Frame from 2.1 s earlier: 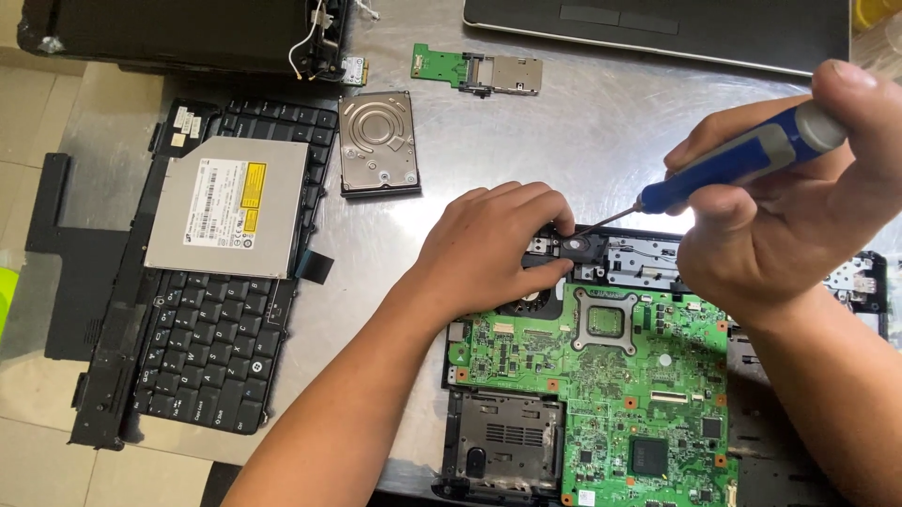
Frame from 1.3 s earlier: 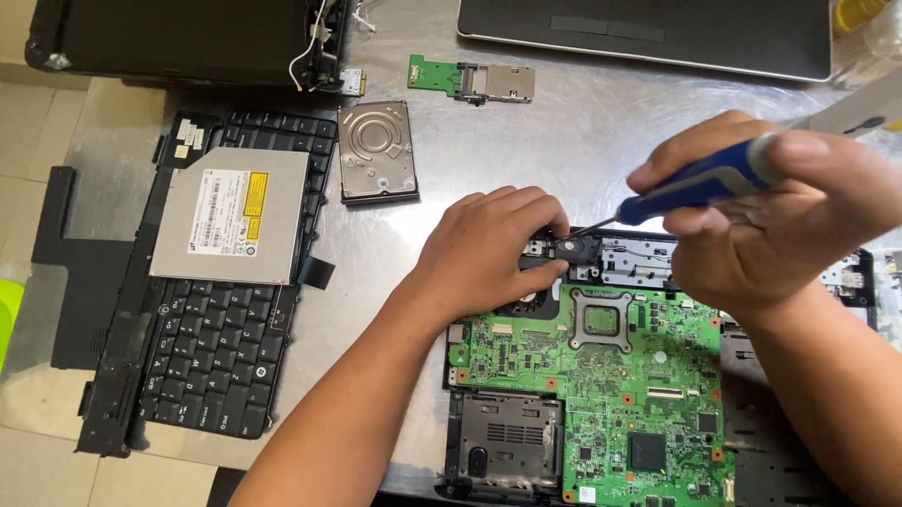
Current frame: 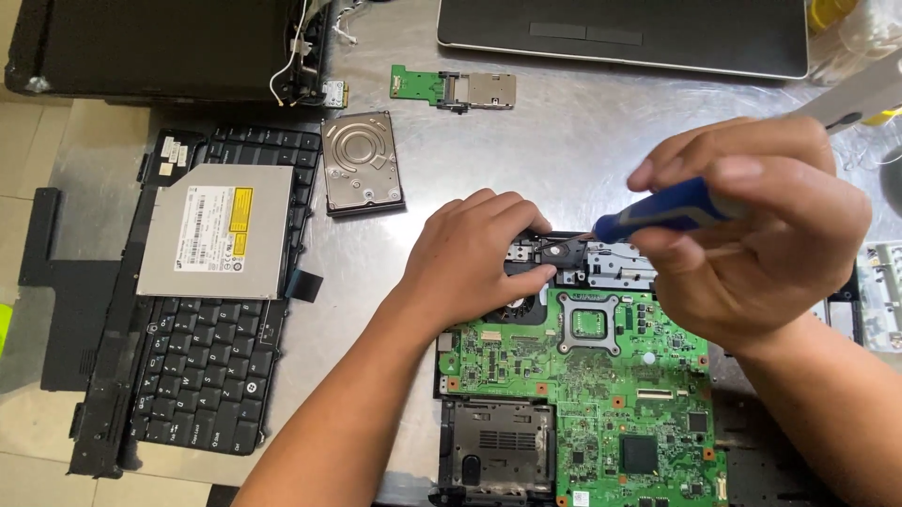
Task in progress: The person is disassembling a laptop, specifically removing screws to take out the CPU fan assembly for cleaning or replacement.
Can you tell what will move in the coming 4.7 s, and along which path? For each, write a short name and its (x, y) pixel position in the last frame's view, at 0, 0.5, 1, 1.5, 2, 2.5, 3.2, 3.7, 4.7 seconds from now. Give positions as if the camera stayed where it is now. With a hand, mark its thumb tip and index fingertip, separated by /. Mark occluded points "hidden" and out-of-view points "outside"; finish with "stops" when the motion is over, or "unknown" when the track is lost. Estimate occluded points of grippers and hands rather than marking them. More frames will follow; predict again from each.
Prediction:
blue and gray screwdriver: (660, 211) (657, 197) (661, 220) (674, 195) (664, 205) (669, 195) (672, 196) (677, 197) (669, 180)
right hand: (658, 230)/(734, 170) (682, 217)/(743, 161) (630, 279)/(737, 188) (715, 212)/(769, 149) (680, 225)/(758, 179) (713, 218)/(771, 158) (722, 216)/(773, 153) (701, 210)/(780, 166) (698, 199)/(780, 138)

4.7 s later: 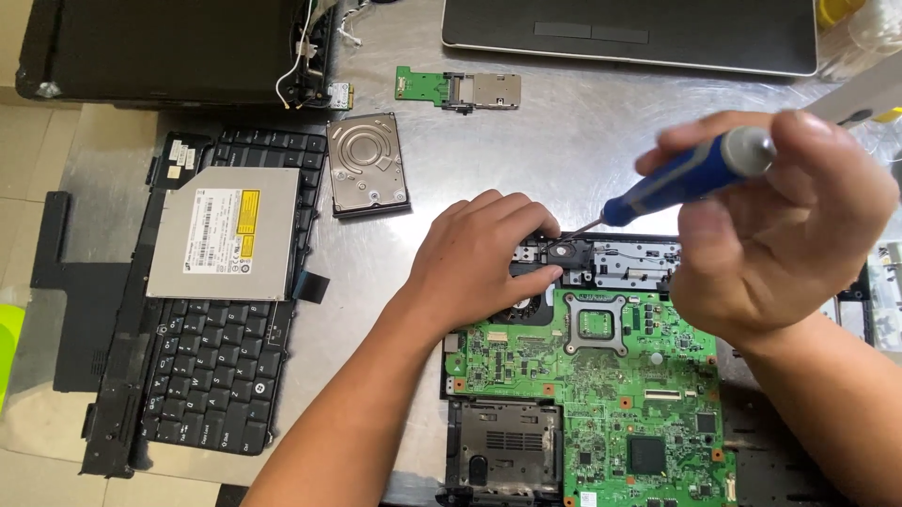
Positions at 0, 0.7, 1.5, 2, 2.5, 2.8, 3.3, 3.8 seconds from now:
blue and gray screwdriver: (674, 182) (681, 180) (736, 169) (864, 144) outside outside outside outside
left hand: (555, 272)/(548, 238) (555, 273)/(548, 238) (559, 266)/(551, 235) (556, 253)/(540, 247) (572, 251)/(569, 246) (719, 339)/(726, 323) outside outside
right hand: (703, 200)/(786, 140) (730, 196)/(796, 135) (788, 183)/(884, 113) outside outside outside outside outside

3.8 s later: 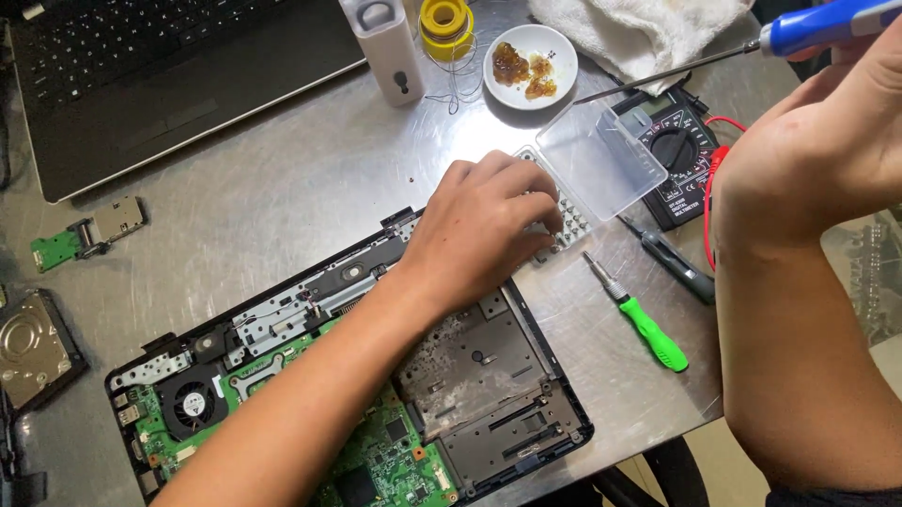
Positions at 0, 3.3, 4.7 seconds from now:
blue and gray screwdriver: (817, 27) (566, 186) (278, 222)
left hand: (553, 243)/(552, 230) (205, 350)/(193, 351) (313, 305)/(306, 281)
right hand: outside/(876, 39) (601, 183)/(585, 171) (268, 253)/(280, 196)

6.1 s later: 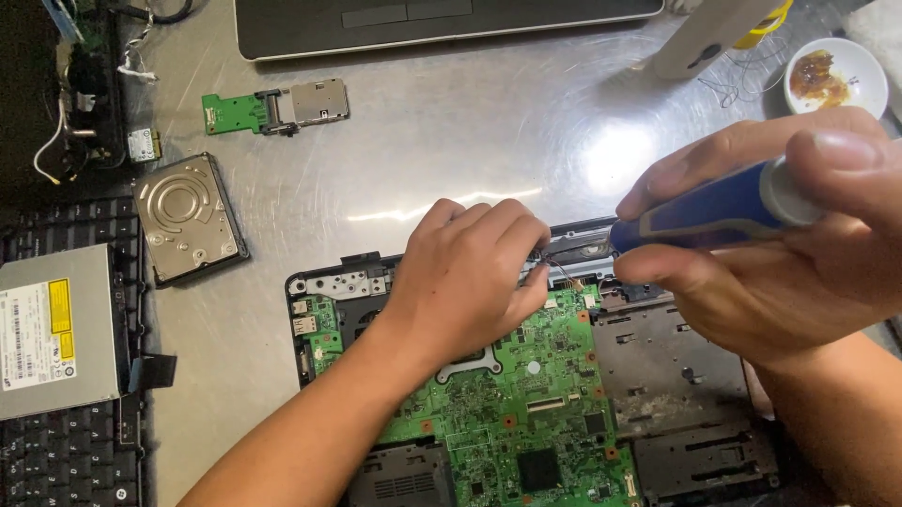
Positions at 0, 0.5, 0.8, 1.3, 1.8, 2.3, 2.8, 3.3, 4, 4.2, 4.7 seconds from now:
blue and gray screwdriver: (698, 215) (659, 233) (682, 203) (686, 225) (680, 229) (680, 229) (706, 199) (681, 235) (701, 224) (685, 241) (706, 210)
right hand: (615, 267)/(814, 152) (658, 258)/(737, 173) (695, 300)/(747, 132) (720, 310)/(756, 214) (750, 266)/(752, 184) (719, 276)/(764, 177) (757, 224)/(780, 120) (704, 271)/(774, 192) (746, 256)/(812, 179) (717, 292)/(772, 213) (757, 240)/(809, 153)

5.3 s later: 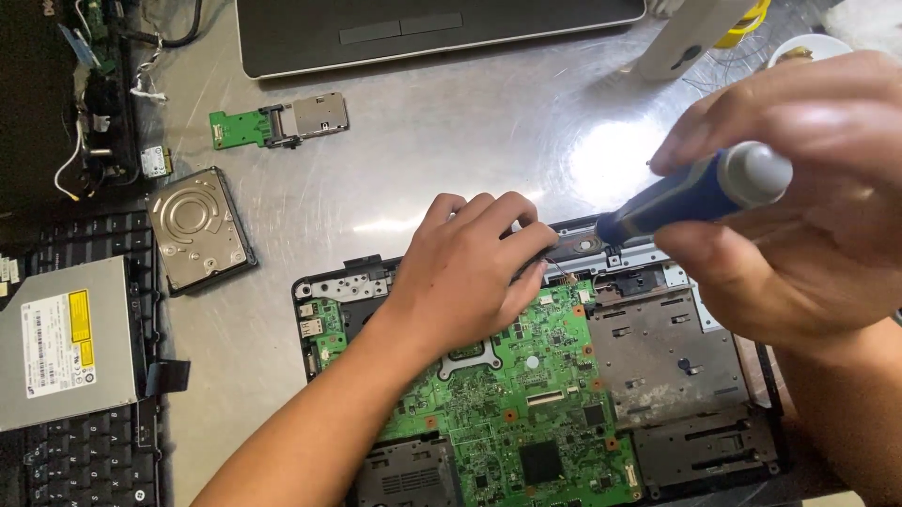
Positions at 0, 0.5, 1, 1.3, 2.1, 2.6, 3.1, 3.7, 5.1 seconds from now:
blue and gray screwdriver: (676, 199) (664, 202) (665, 202) (660, 207) (681, 182) (672, 194) (672, 179) (705, 164) hidden
left hand: (543, 266)/(547, 245) (538, 267)/(556, 236) (529, 265)/(533, 240) (526, 263)/(531, 249) (544, 267)/(537, 245) (545, 267)/(536, 245) (543, 268)/(536, 246) (545, 267)/(540, 245) (795, 243)/(799, 229)
right hand: (692, 240)/(776, 118) (699, 254)/(752, 151) (680, 222)/(760, 143) (653, 231)/(747, 146) (704, 207)/(761, 91) (671, 231)/(745, 124) (709, 207)/(755, 106) (735, 195)/(804, 93) unknown

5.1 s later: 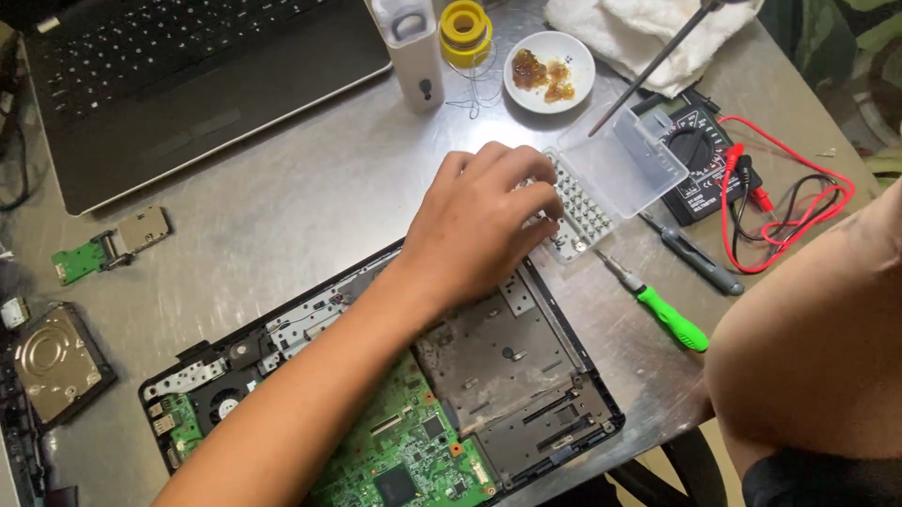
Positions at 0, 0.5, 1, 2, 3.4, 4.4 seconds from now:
blue and gray screwdriver: hidden hidden (634, 78) hidden hidden (390, 219)
long black laptop speaker: (369, 279) (369, 279) (369, 279) (402, 270) (396, 273) (343, 232)
left hand: (554, 224)/(546, 213) (551, 217)/(558, 196) (210, 355)/(212, 322) (235, 380)/(213, 360) (223, 370)/(211, 376) (219, 369)/(204, 369)

